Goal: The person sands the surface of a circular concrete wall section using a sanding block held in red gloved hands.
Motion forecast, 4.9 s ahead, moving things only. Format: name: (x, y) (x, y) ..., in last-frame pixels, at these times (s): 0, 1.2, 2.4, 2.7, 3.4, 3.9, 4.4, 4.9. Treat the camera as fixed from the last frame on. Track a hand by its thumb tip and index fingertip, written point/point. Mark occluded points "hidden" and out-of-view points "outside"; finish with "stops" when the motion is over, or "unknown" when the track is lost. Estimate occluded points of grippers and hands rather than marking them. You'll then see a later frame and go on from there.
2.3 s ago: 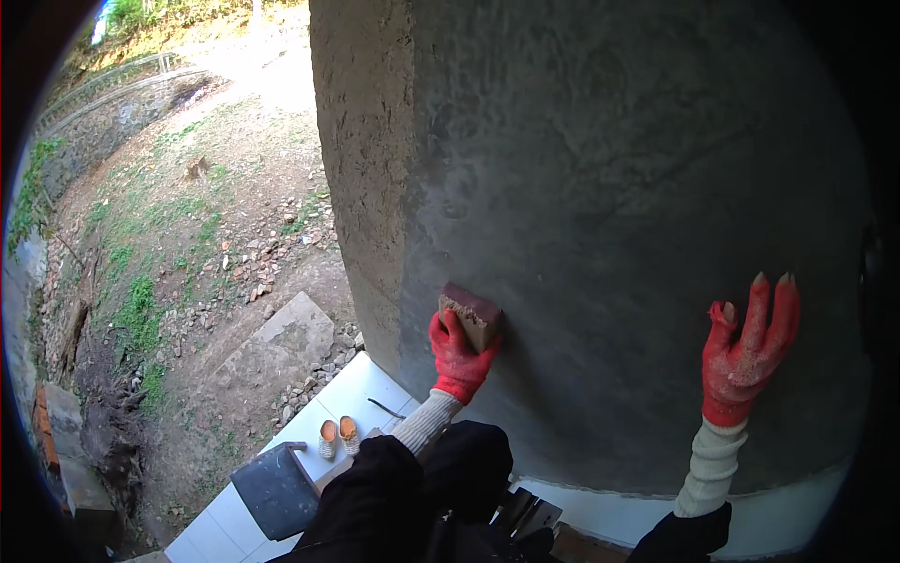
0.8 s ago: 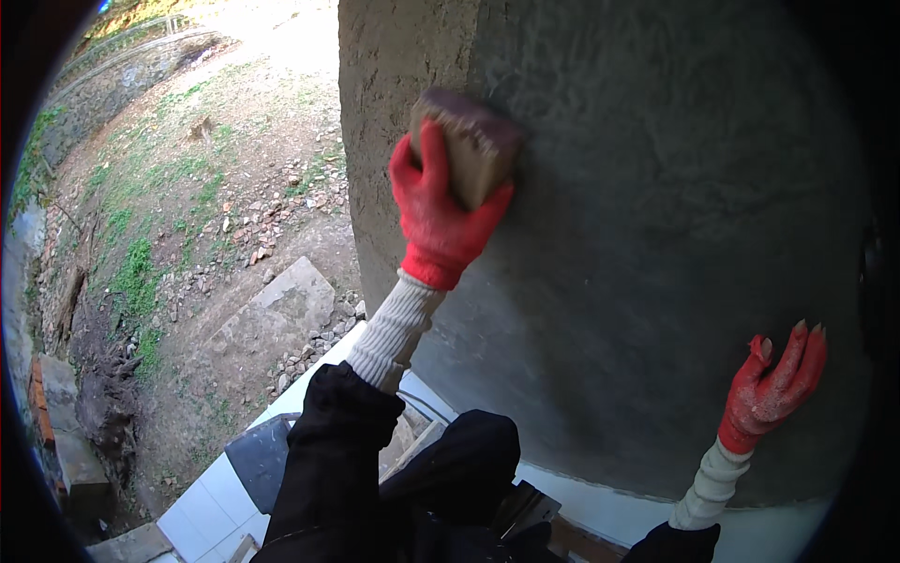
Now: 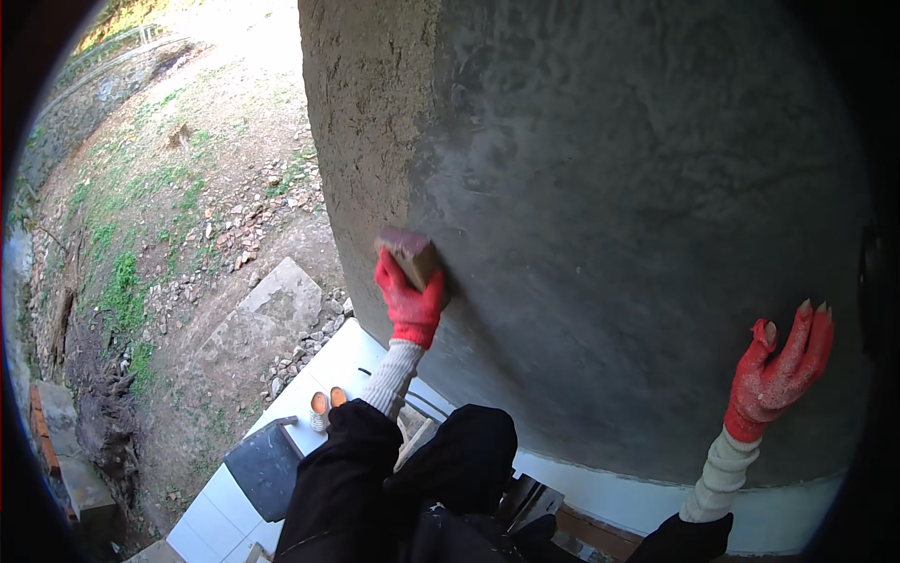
sanding sponge block: (408, 256) (509, 298) (441, 268) (566, 315) (599, 325) (611, 330) (581, 313) (662, 393)
left hand: (439, 268)/(378, 239) (526, 322)/(480, 297) (476, 262)/(414, 264) (592, 336)/(551, 308) (599, 358)/(596, 328) (628, 369)/(592, 312) (545, 365)/(551, 315) (664, 344)/(677, 284)

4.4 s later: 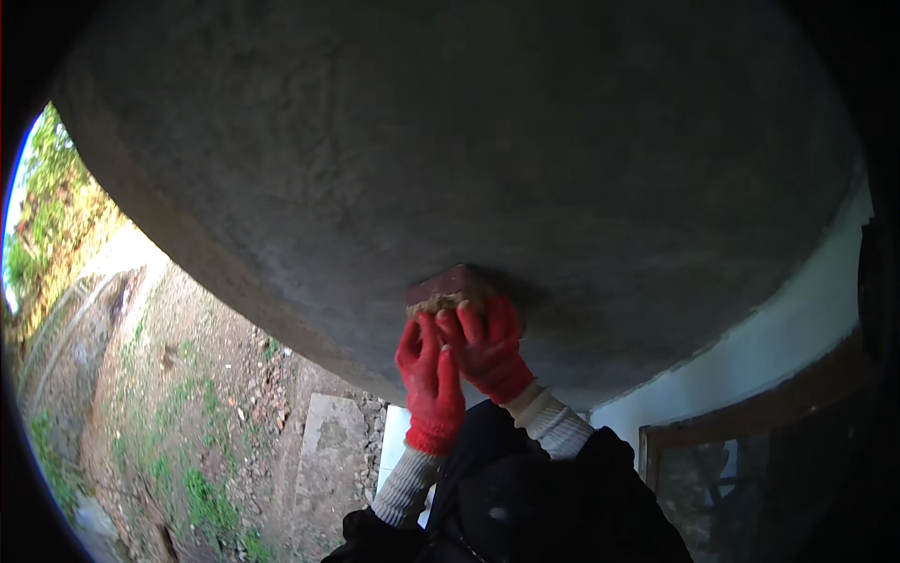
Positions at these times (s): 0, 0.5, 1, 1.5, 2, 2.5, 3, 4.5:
sanding sponge block: (450, 293) (598, 291) (715, 290) (777, 292) (785, 253) (737, 142) (725, 39) hidden
left hand: (445, 351)/(423, 313) (435, 288)/(419, 236) (602, 229)/(569, 169) (571, 296)/(567, 251) (559, 305)/(554, 262) (564, 299)/(549, 256) (621, 240)/(598, 194) (663, 269)/(651, 224)
right hand: (452, 321)/(455, 302) (552, 305)/(618, 296) (696, 276)/(746, 297) (773, 274)/(796, 287) (777, 236)/(812, 246) (715, 191)/(749, 135) (733, 107)/(735, 26) unknown

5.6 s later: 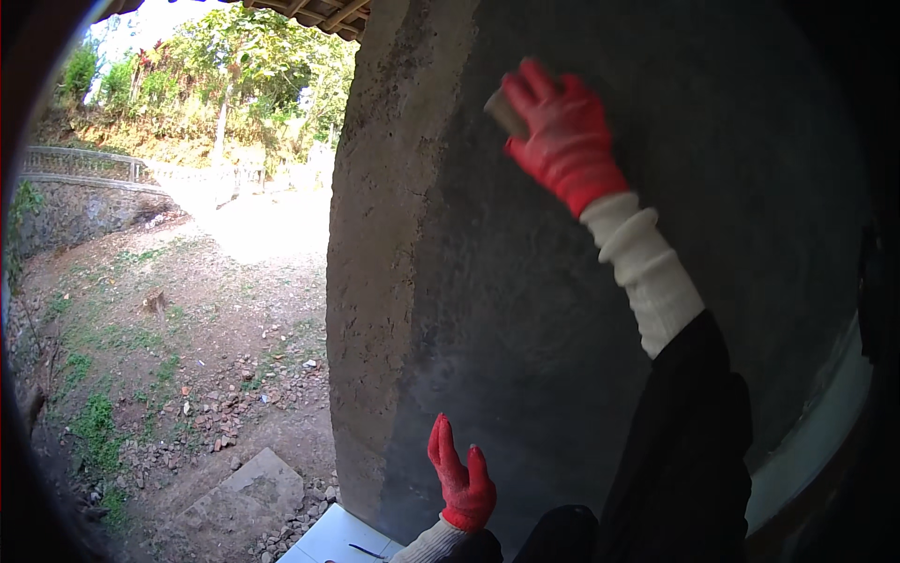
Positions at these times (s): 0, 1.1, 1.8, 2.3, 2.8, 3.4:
sanding sponge block: (517, 113) (521, 177) (710, 322) (754, 408) (729, 448) (719, 484)
left hand: (473, 451)/(444, 417) (437, 450)/(416, 417) (436, 440)/(415, 406) (504, 434)/(501, 399) (584, 399)/(609, 376) (586, 393)/(606, 363)
right hand: (512, 133)/(508, 75) (502, 223)/(499, 163) (670, 332)/(717, 301) (746, 398)/(780, 390) (708, 453)/(744, 446) (719, 475)/(742, 487)

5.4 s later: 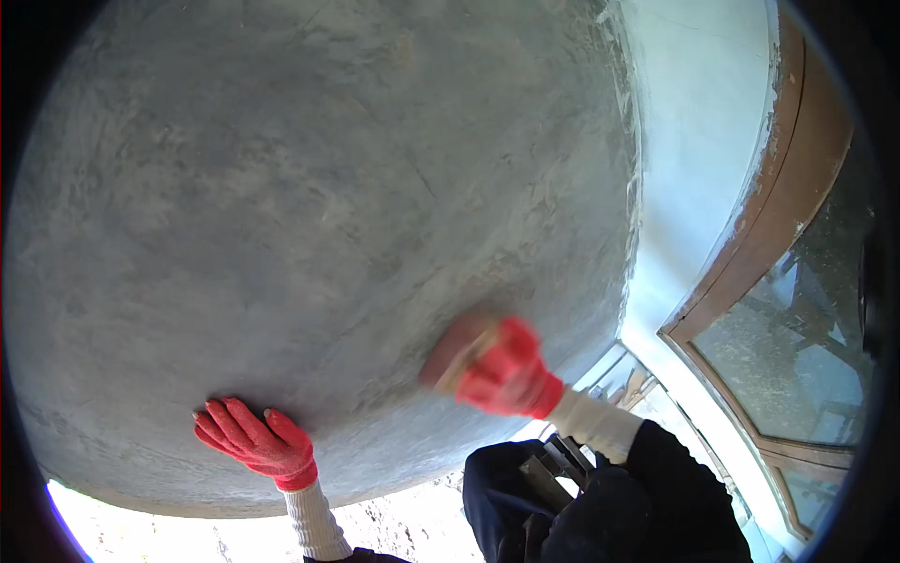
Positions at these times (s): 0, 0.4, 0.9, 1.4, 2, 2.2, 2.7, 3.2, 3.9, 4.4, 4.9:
sanding sponge block: (460, 355) (606, 237) (590, 255) (547, 286) (542, 291) (591, 254) (599, 242) (566, 268) (599, 245) (582, 263) (518, 319)
right hand: (484, 354)/(489, 343) (562, 254)/(624, 217) (565, 264)/(619, 236) (527, 310)/(562, 280) (525, 316)/(564, 281) (560, 261)/(622, 230) (564, 262)/(621, 228) (538, 296)/(585, 257) (570, 250)/(631, 219) (546, 301)/(598, 262) (510, 352)/(534, 307)

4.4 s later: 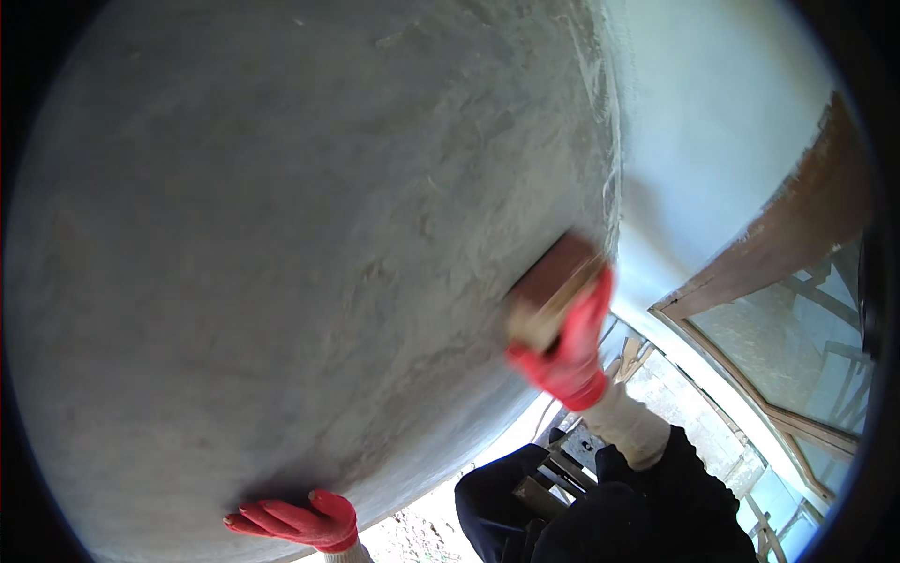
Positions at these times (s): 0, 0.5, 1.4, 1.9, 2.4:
sanding sponge block: (554, 290) (481, 371) (572, 257) (553, 278) (457, 389)
left hand: (305, 489)/(260, 498) (308, 477)/(259, 477) (327, 458)/(284, 443) (335, 458)/(293, 438) (348, 451)/(313, 435)
right hand: (514, 339)/(575, 292) (480, 404)/(497, 363) (540, 280)/(614, 220) (511, 323)/(564, 278) (464, 411)/(467, 410)

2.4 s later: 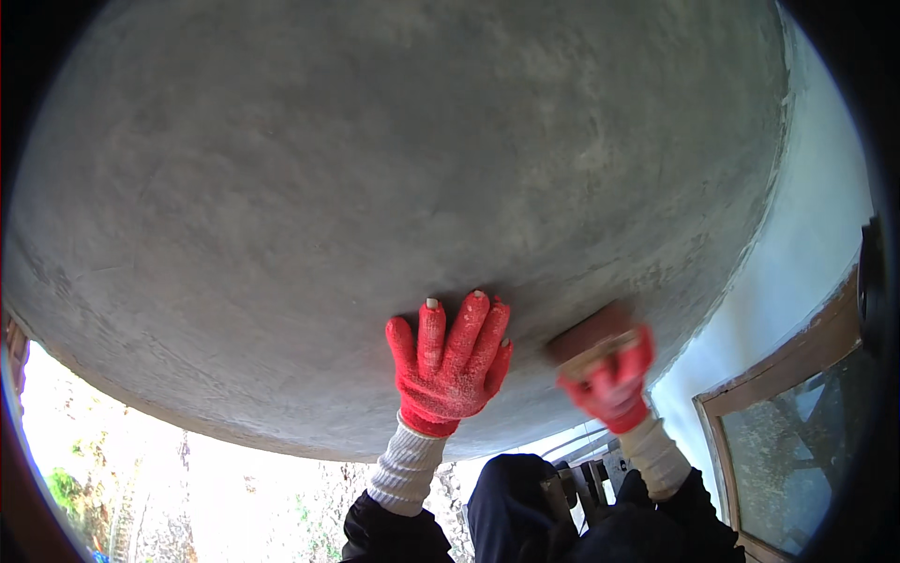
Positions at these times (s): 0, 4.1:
sanding sponge block: (593, 342) (525, 317)
right hand: (575, 369)/(605, 356) (520, 344)/(535, 307)

